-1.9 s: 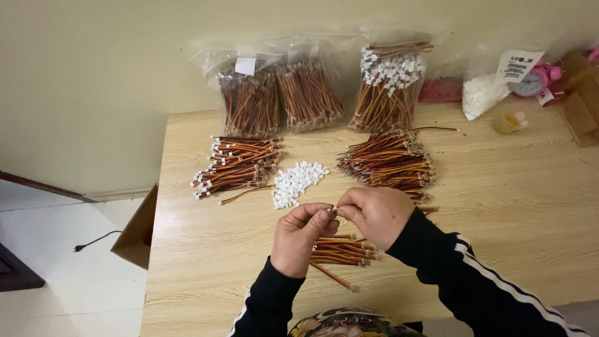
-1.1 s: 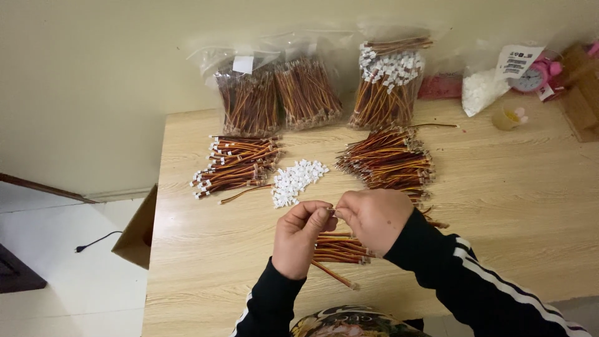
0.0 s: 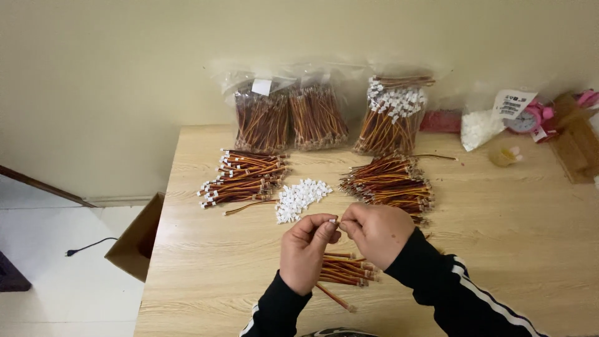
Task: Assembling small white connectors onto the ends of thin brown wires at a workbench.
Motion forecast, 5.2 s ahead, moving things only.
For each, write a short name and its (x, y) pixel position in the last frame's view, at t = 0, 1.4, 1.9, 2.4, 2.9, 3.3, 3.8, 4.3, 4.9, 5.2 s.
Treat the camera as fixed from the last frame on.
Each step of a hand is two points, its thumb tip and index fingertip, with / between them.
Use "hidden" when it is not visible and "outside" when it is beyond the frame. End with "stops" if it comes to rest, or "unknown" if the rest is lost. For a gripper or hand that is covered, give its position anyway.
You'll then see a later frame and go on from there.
thin brown and orange wire: (339, 224) (337, 217) (342, 221) (335, 221) (335, 228) (385, 266) (330, 251) (330, 251) hidden hidden
thin brown and orange wire: hidden hidden hidden hidden hidden (401, 247) (401, 247) (399, 245) (404, 213) (394, 217)
left hand: (332, 225)/(336, 221) (328, 216)/(332, 217) (330, 221)/(334, 221) (326, 221)/(331, 220) (329, 229)/(331, 227) (321, 257)/(325, 255) (299, 258)/(285, 252) (301, 256)/(292, 245) (361, 246)/(356, 226) (393, 227)/(391, 202)
right hand: (342, 222)/(348, 227) (340, 218)/(342, 223) (343, 221)/(351, 231) (337, 220)/(343, 228) (338, 226)/(345, 235) (332, 252)/(337, 258) (424, 256)/(426, 246) (417, 257)/(425, 246) (433, 217)/(424, 220) (401, 211)/(397, 221)

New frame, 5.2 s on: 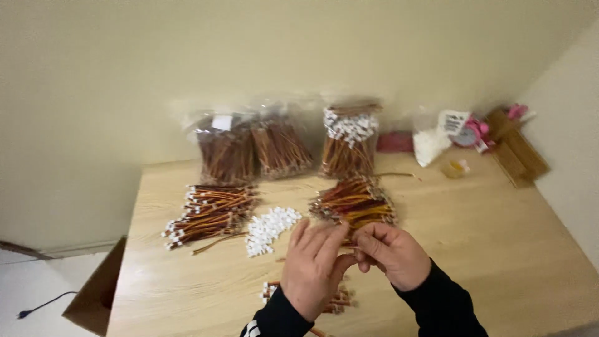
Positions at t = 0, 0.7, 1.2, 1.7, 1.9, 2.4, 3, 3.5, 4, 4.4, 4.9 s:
thin brown and orange wire: (350, 245) (330, 231) (330, 233) (315, 257) (314, 257) (311, 253) (310, 258) (305, 286) (319, 273) (319, 265) (317, 268)
left hand: (353, 254)/(347, 230) (308, 246)/(310, 252) (300, 248)/(304, 255) (311, 257)/(306, 263) (310, 258)/(306, 268) (291, 245)/(308, 255) (306, 259)/(307, 262) (301, 287)/(299, 299) (275, 258)/(272, 251) (269, 256)/(267, 254) (271, 258)/(267, 256)
right hand: (361, 236)/(360, 246) (353, 211)/(355, 220) (362, 212)/(360, 197) (317, 254)/(322, 256) (317, 255)/(324, 254) (316, 253)/(320, 258) (313, 258)/(320, 266) (310, 290)/(317, 298) (324, 281)/(324, 287) (326, 268)/(327, 276) (324, 270)/(324, 274)

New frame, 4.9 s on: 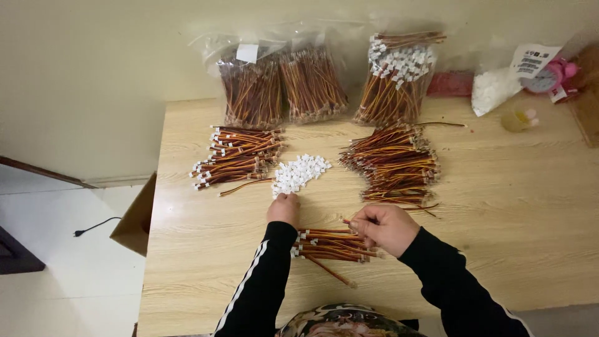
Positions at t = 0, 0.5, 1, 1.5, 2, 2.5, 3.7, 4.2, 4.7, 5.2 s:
small white connector: hidden (301, 210) (326, 220) (329, 224) stops
left hand: (296, 204)/(292, 202) (309, 211)/(309, 204) (325, 222)/(327, 211) (325, 225)/(329, 216) (327, 227)/(331, 217) (326, 226)/(330, 215) (328, 226)/(330, 215) (327, 226)/(328, 215) (331, 228)/(330, 216) (331, 229)/(331, 220)
right hand: (354, 224)/(354, 228) (351, 223)/(353, 231) (353, 227)/(355, 235) (351, 233)/(354, 244) (351, 231)/(354, 239) (350, 228)/(353, 233) (343, 224)/(351, 226) (344, 224)/(351, 226) (345, 222)/(350, 224) (344, 221)/(353, 232)

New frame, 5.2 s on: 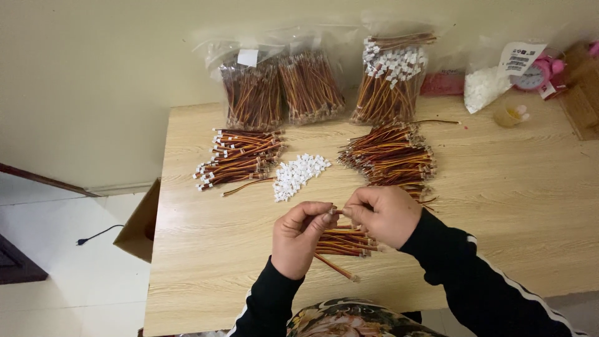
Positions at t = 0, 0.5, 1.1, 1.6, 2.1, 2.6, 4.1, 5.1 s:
thin brown and orange wire: (341, 212) (340, 210) (341, 209) (340, 208) (340, 211) (338, 213) (340, 228) (337, 219)
small white connector: (331, 212) (332, 209) (334, 209) (330, 208) (331, 211) (329, 213) (332, 228) (309, 213)
left hand: (331, 217)/(331, 208) (330, 215)/(331, 204) (332, 215)/(332, 207) (328, 214)/(329, 205) (330, 216)/(330, 206) (326, 215)/(329, 206) (329, 229)/(332, 225) (315, 239)/(315, 230)
right hand: (343, 210)/(352, 220) (342, 210)/(347, 211) (342, 207)/(349, 213) (341, 212)/(349, 218) (340, 212)/(347, 218) (338, 215)/(347, 221) (340, 228)/(343, 230) (429, 209)/(431, 207)

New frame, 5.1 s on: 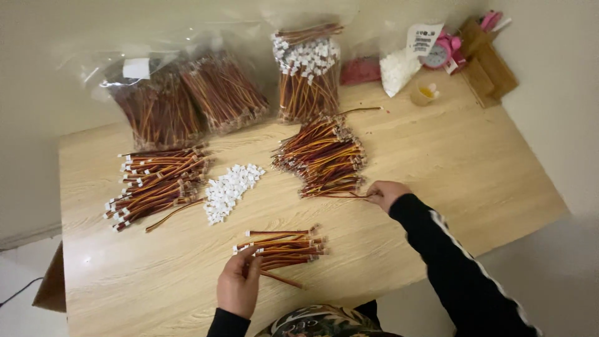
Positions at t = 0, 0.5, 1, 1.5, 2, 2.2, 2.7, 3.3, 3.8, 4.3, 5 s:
thin brown and orange wire: (342, 196) (288, 249) (249, 273) (283, 235) (260, 261) (252, 268) (253, 264) (251, 252) (250, 252) (246, 252) (248, 248)
left hand: (259, 259)/(258, 249) (294, 237)/(295, 225) (277, 240)/(279, 239) (257, 246)/(262, 249) (267, 245)/(271, 254) (262, 251)/(266, 256) (266, 247)/(270, 248) (269, 241)/(269, 231) (260, 236)/(267, 238) (256, 231)/(264, 237) (253, 248)/(253, 225)
right hand: (368, 198)/(370, 195) (313, 226)/(305, 222) (282, 236)/(282, 231) (339, 190)/(335, 193) (285, 237)/(284, 223) (278, 240)/(280, 240) (278, 241)/(280, 244) (277, 229)/(284, 236) (273, 234)/(278, 239) (271, 235)/(277, 240) (275, 226)/(281, 233)

